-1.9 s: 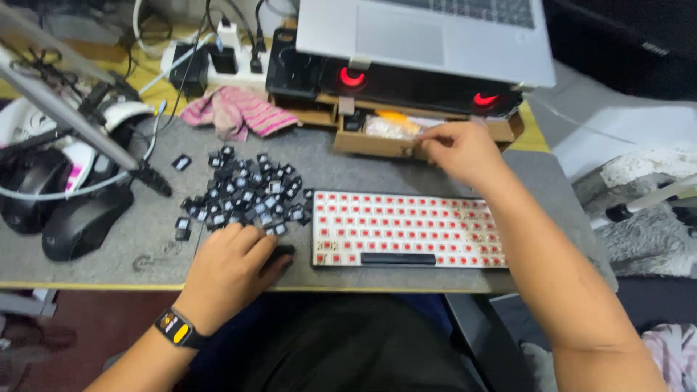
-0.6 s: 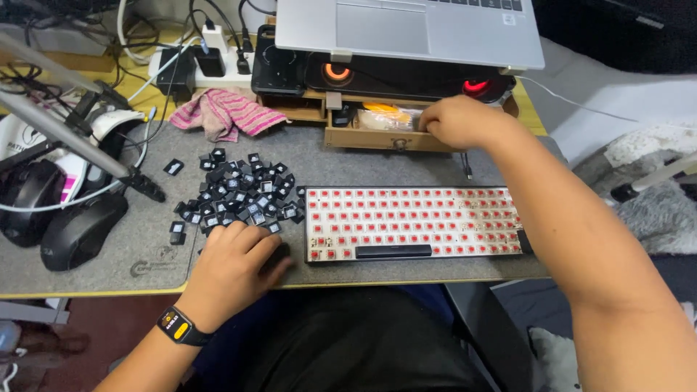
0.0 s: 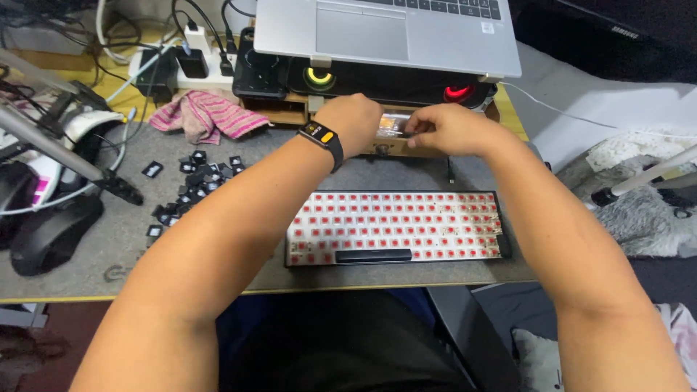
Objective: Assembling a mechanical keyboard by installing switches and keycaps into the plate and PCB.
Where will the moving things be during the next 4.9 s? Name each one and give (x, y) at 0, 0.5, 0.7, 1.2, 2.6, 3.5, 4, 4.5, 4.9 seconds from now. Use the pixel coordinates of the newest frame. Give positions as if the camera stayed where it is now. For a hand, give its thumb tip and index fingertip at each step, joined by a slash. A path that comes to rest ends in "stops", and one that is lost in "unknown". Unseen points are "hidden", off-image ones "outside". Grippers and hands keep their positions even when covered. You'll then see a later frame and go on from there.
black wire keycap puller: (405, 127) (423, 125) (431, 122) (531, 108) (447, 215) (435, 212) (385, 226) (339, 275) (372, 261)
clear plastic sleeve: (390, 124) (400, 126) (404, 127) (411, 117) (353, 254) (360, 249) (332, 287) (329, 290) (369, 263)
left hand: (367, 121)/(362, 131) (364, 116)/(365, 127) (369, 122)/(363, 124) (379, 117)/(379, 121) (348, 265)/(339, 261) (356, 261)/(351, 253) (375, 246)/(367, 232) (371, 231)/(362, 216) (369, 221)/(383, 200)
right hand: (414, 140)/(411, 137) (439, 118)/(433, 116) (445, 114)/(441, 110) (521, 102)/(528, 102) (521, 187)/(448, 195) (460, 193)/(427, 198) (395, 214)/(437, 166) (368, 246)/(363, 222) (383, 207)/(389, 208)

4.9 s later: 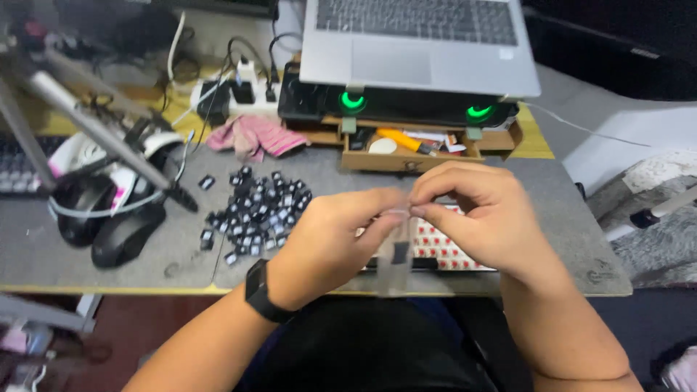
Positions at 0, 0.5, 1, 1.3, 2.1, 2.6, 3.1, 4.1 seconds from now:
black wire keycap puller: (400, 253) (407, 245) (392, 250) (393, 244) (396, 229) (427, 141) hidden hidden
clear plastic sleeve: (396, 256) (408, 249) (386, 259) (407, 219) (396, 230) (438, 137) (423, 146) (403, 130)
left hand: (397, 217)/(409, 200) (395, 219)/(410, 211) (395, 212)/(411, 206) (396, 215)/(394, 209) (391, 195)/(391, 191) (396, 164)/(406, 155) (382, 142)/(381, 143) (387, 156)/(384, 158)
right hand: (409, 206)/(415, 206) (424, 206)/(417, 210) (416, 215)/(420, 212) (418, 213)/(414, 210) (414, 198)/(429, 190) (468, 134)/(476, 131) (449, 142)/(447, 138) (419, 157)/(417, 153)

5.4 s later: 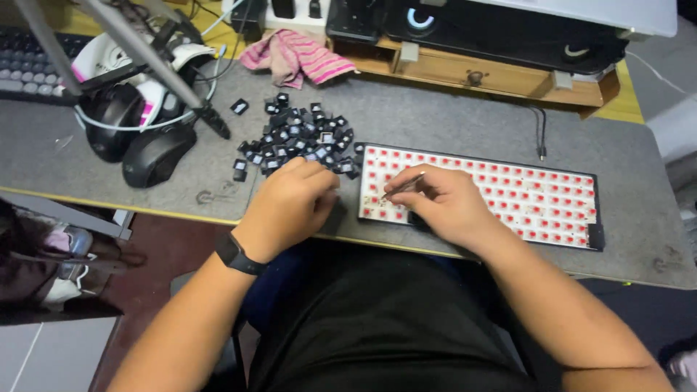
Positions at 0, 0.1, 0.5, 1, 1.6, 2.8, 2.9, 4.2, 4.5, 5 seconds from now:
metal tweezers: (404, 185) (395, 186) (376, 182) (369, 183) (381, 173) (378, 186) (376, 187) (372, 185) (371, 187) (376, 177)
right hand: (394, 199)/(391, 184) (380, 200)/(380, 186) (364, 193)/(366, 182) (362, 193)/(358, 184) (371, 183)/(370, 174) (373, 192)/(372, 187) (371, 193)/(372, 186) (368, 187)/(367, 189) (366, 185)/(365, 188) (373, 173)/(370, 178)

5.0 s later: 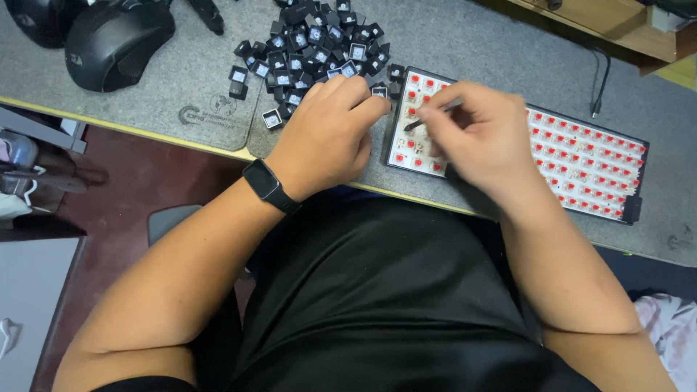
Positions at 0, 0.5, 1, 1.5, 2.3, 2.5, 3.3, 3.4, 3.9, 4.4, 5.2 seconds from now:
small wooden drawer: (558, 7) (558, 7) (558, 7) (558, 7) (558, 7) (558, 7) (558, 7) (558, 7) (558, 7) (558, 7) outside
metal tweezers: (433, 114) (490, 104) (444, 142) (463, 128) (420, 152) (421, 153) (426, 152) (429, 152) (460, 187) hidden hidden
left hand: (359, 125)/(374, 122) (382, 131)/(389, 124) (432, 157)/(448, 130) (413, 126)/(415, 130) (342, 76)/(350, 78) (346, 79)/(351, 79) (354, 89)/(356, 89) (357, 93)/(362, 92) (411, 156)/(416, 146) (364, 154)/(365, 154) (333, 126)/(342, 120)
right hand: (429, 108)/(426, 115) (487, 99)/(482, 94) (444, 157)/(452, 76) (435, 137)/(438, 119) (404, 141)/(408, 142) (402, 142)/(407, 143) (406, 139)/(411, 145) (410, 139)/(414, 145) (427, 171)/(437, 170) (606, 58)/(585, 64) (562, 5)/(549, 20)

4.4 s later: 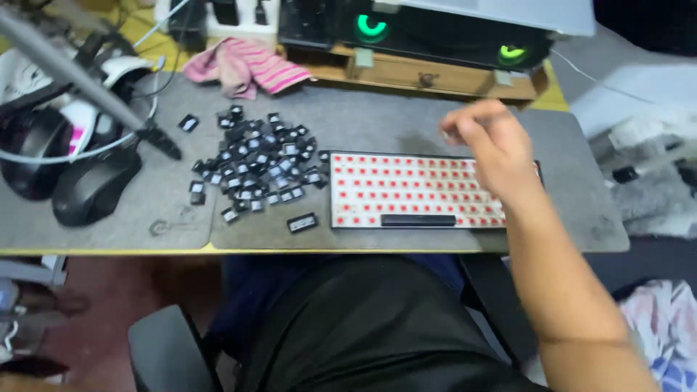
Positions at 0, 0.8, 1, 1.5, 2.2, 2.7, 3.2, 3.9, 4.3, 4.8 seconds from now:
small wooden drawer: (427, 76) (422, 85) (425, 94) (430, 79) stops
long black keycap: (302, 223) (302, 223) (302, 223) (302, 223) (312, 211) (339, 206) (355, 199) (347, 204) stops
left hand: (299, 229)/(299, 229) (275, 213)/(283, 206) (273, 207)/(279, 204) (229, 178)/(241, 165) (304, 216)/(304, 212) (337, 226)/(336, 202) (324, 211)/(335, 201) (339, 212)/(345, 207) (339, 213)/(341, 210) (330, 216)/(341, 205)
right hand: (457, 121)/(448, 127) (427, 90)/(425, 99) (440, 94)/(443, 99) (428, 108)/(441, 81) (382, 133)/(391, 131) (349, 208)/(344, 189) (365, 203)/(362, 197) (355, 209)/(353, 208) (358, 211)/(354, 210) (363, 211)/(356, 211)

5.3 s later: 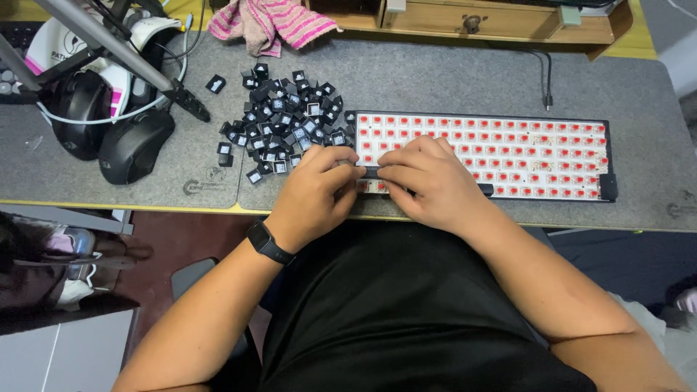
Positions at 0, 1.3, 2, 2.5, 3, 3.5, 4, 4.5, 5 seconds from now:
black keycap: hidden hidden hidden hidden hidden hidden hidden (391, 191) (450, 194)
left hand: (353, 182)/(362, 175) (352, 180)/(361, 176) (346, 187)/(361, 179) (269, 153)/(268, 135) (288, 140)/(279, 112) (256, 113)/(253, 93) (261, 93)/(258, 87) (379, 189)/(377, 183) (407, 203)/(404, 200)
right hand: (385, 178)/(379, 175) (390, 180)/(384, 180) (393, 179)/(381, 172) (379, 188)/(375, 173) (385, 185)/(380, 172) (385, 185)/(381, 177) (400, 178)/(393, 177) (392, 203)/(398, 164) (487, 196)/(466, 183)

